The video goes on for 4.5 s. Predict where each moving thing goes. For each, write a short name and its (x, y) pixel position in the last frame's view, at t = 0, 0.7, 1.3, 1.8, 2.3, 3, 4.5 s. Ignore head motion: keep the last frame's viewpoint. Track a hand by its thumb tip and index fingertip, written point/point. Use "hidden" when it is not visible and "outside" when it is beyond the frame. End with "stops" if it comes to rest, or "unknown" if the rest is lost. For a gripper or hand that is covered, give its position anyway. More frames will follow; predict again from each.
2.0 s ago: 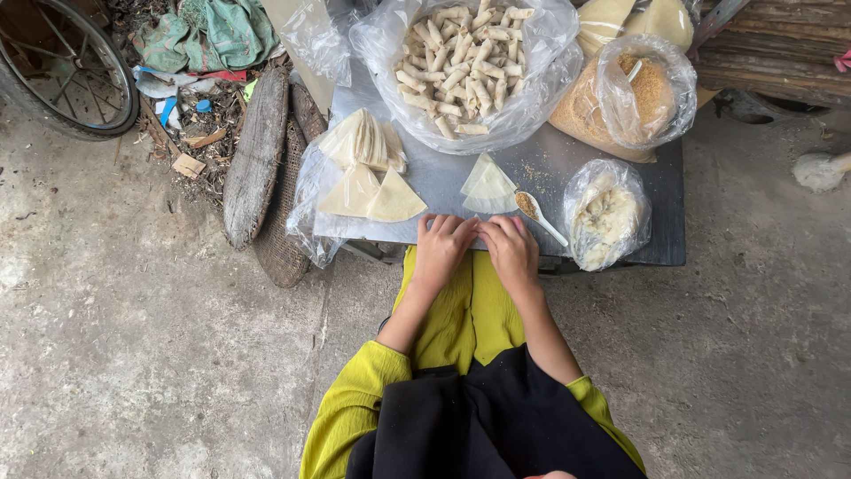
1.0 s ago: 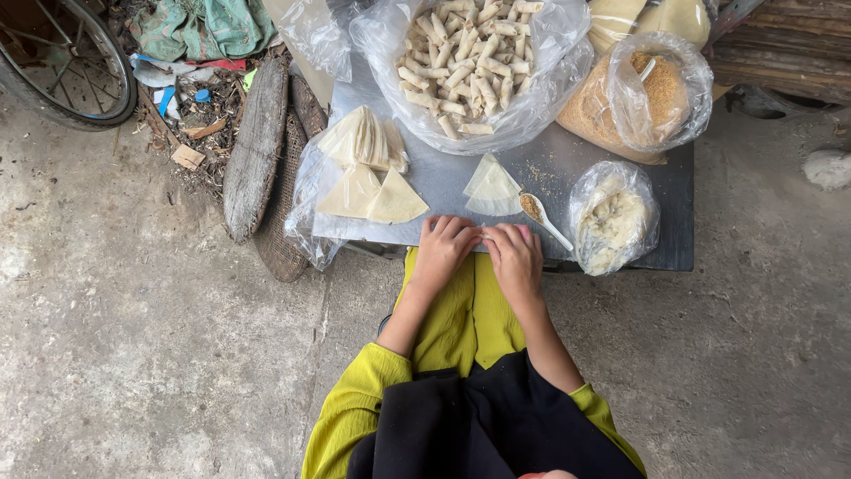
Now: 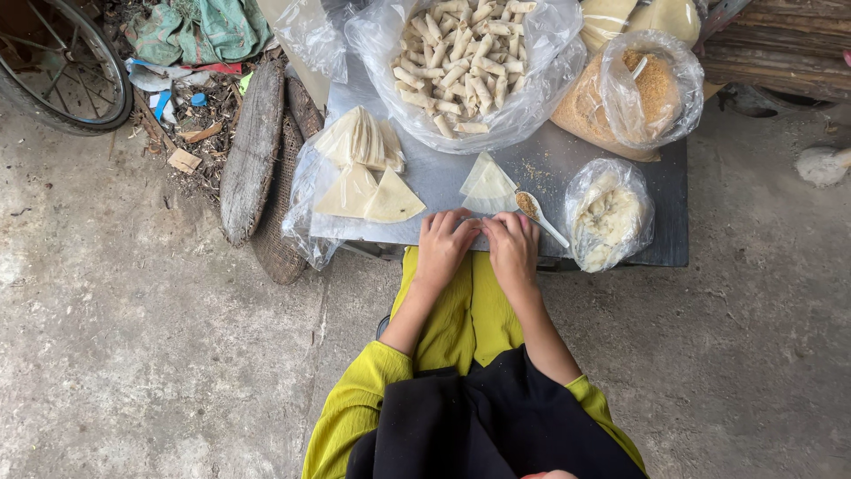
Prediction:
white plastic spoon: (537, 216) (537, 216) (537, 216) (540, 217) (534, 224) (498, 232) (532, 220)
thin triangular pastry wrapper: (489, 200) (489, 200) (494, 197) (497, 189) (483, 226) stops
left hand: (475, 234)/(477, 222) (474, 230)/(473, 219) (475, 221)/(479, 202) (477, 201)/(477, 196) (460, 248)/(462, 236) (457, 246)/(459, 235) (473, 246)/(475, 233)
right hand: (484, 231)/(486, 220) (503, 231)/(514, 206) (511, 121)/(532, 74) (546, 236)/(558, 224) (550, 235)/(552, 230) (515, 243)/(515, 234) (492, 246)/(498, 226)

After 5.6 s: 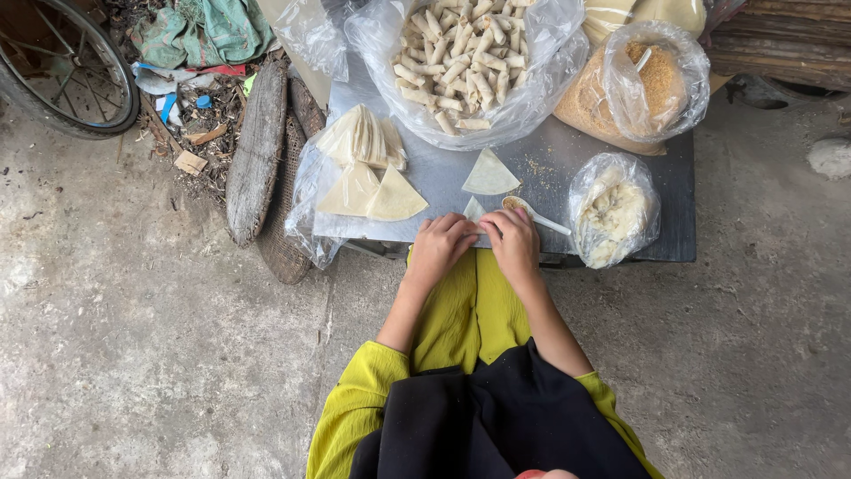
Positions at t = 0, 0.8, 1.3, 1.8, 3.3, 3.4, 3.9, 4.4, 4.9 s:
white plastic spoon: (535, 216) (535, 216) (535, 216) (535, 216) (535, 216) (535, 216) (535, 216) (528, 218) (613, 163)
thin triangular pastry wrapper: (475, 217) (474, 214) (473, 214) (475, 220) (486, 209) (487, 209) (506, 108) (499, 110) (499, 110)
thin triangular pastry wrapper: (489, 174) (489, 174) (489, 174) (489, 174) (489, 174) (489, 174) (489, 174) (489, 168) (478, 210)
left hand: (473, 239)/(470, 229) (469, 231)/(469, 220) (469, 231)/(469, 221) (472, 233)/(469, 224) (478, 218)/(483, 195) (477, 214)/(482, 196) (472, 204)/(479, 179) (469, 182)/(468, 176) (464, 234)/(465, 222)
right hand: (483, 221)/(485, 217) (477, 224)/(479, 218) (478, 224)/(480, 218) (477, 228)/(481, 220) (500, 217)/(505, 202) (504, 218)/(510, 202) (508, 135)/(528, 88) (536, 234)/(547, 222) (624, 184)/(630, 173)

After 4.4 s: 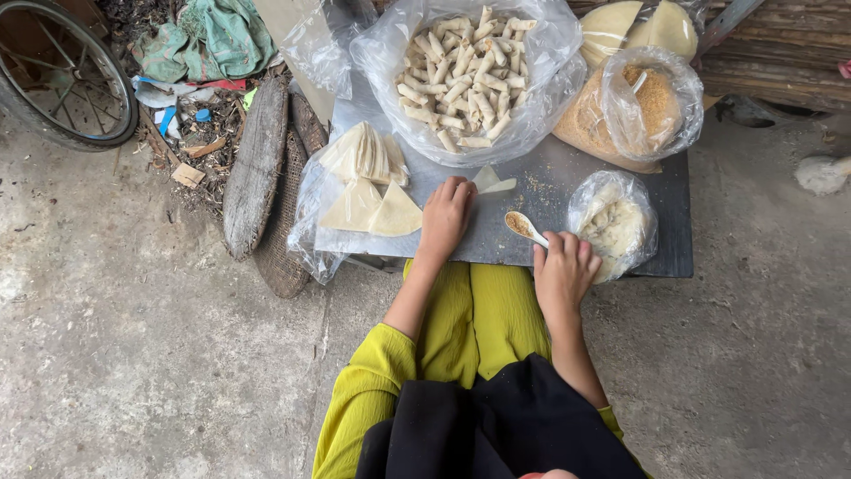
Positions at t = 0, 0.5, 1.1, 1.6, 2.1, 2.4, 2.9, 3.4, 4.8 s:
white plastic spoon: (529, 232) (613, 180) (660, 124) (581, 181) (497, 235) (494, 236) (534, 223) (531, 233) (531, 233)
thin triangular pastry wrapper: (492, 182) (481, 223) (481, 230) (478, 226) (477, 228) (476, 228) (478, 230) (480, 230) (473, 222)
left hand: (472, 195)/(471, 190) (466, 247)/(467, 234) (465, 251)/(467, 243) (461, 248)/(463, 240) (461, 251)/(461, 241) (460, 251)/(463, 240) (463, 252)/(472, 233) (466, 248)/(469, 234) (466, 239)/(467, 227)
right hand: (536, 247)/(547, 236) (623, 200)/(629, 189) (667, 135)/(669, 130) (594, 203)/(598, 194) (509, 241)/(510, 230) (509, 244)/(509, 232) (530, 234)/(544, 218) (501, 247)/(510, 237) (476, 235)/(480, 225)

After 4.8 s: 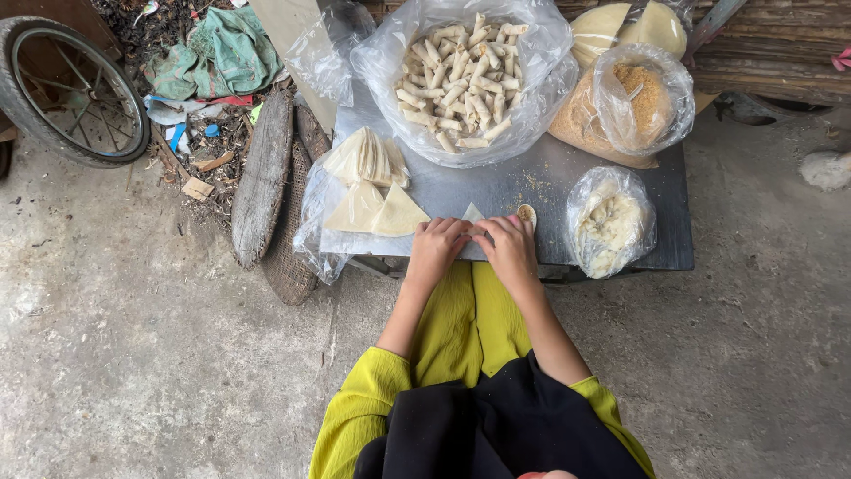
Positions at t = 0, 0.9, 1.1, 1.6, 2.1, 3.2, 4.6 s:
white plastic spoon: (528, 221) (528, 221) (528, 221) (528, 221) (528, 221) hidden (557, 191)
thin triangular pastry wrapper: (472, 221) (470, 216) (472, 215) (470, 214) (475, 218) (487, 180) hidden
small stack of triangular wrappers: (398, 214) (398, 214) (398, 214) (398, 214) (398, 214) (398, 214) (433, 226)
left hand: (466, 238)/(467, 227) (466, 227)/(464, 223) (466, 229)/(468, 219) (466, 226)/(468, 213) (471, 228)/(471, 215) (436, 241)/(440, 228) (429, 220)/(420, 205)
right hand: (476, 234)/(480, 224) (473, 228)/(476, 218) (475, 226)/(476, 218) (475, 222)/(478, 214) (478, 226)/(481, 217) (495, 186)/(495, 179) (548, 209)/(557, 205)

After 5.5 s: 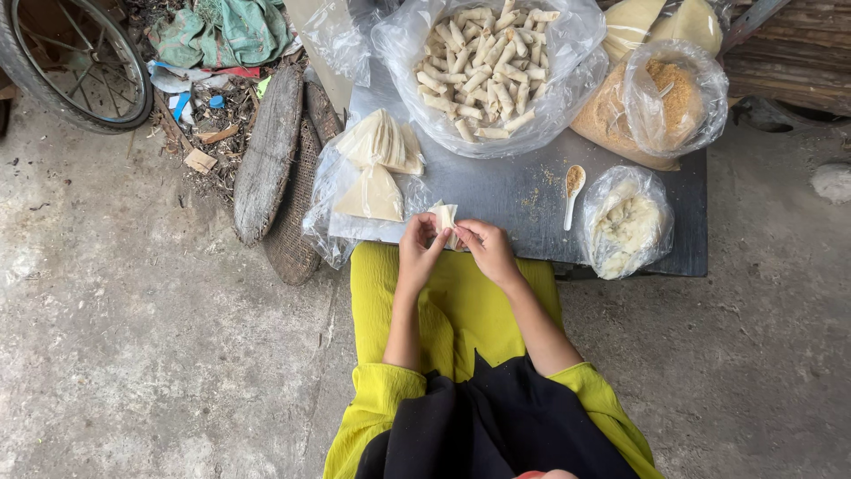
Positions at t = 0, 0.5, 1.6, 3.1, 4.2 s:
thin triangular pastry wrapper: hidden (485, 210) (502, 182) stops
left hand: (448, 230)/(439, 219) (439, 227)/(433, 219) (432, 246)/(433, 236) (440, 246)/(440, 239) (440, 240)/(435, 231)
right hand: (457, 230)/(454, 227) (498, 202)/(494, 204) (451, 254)/(450, 233) (515, 227)/(510, 213) (504, 225)/(499, 218)

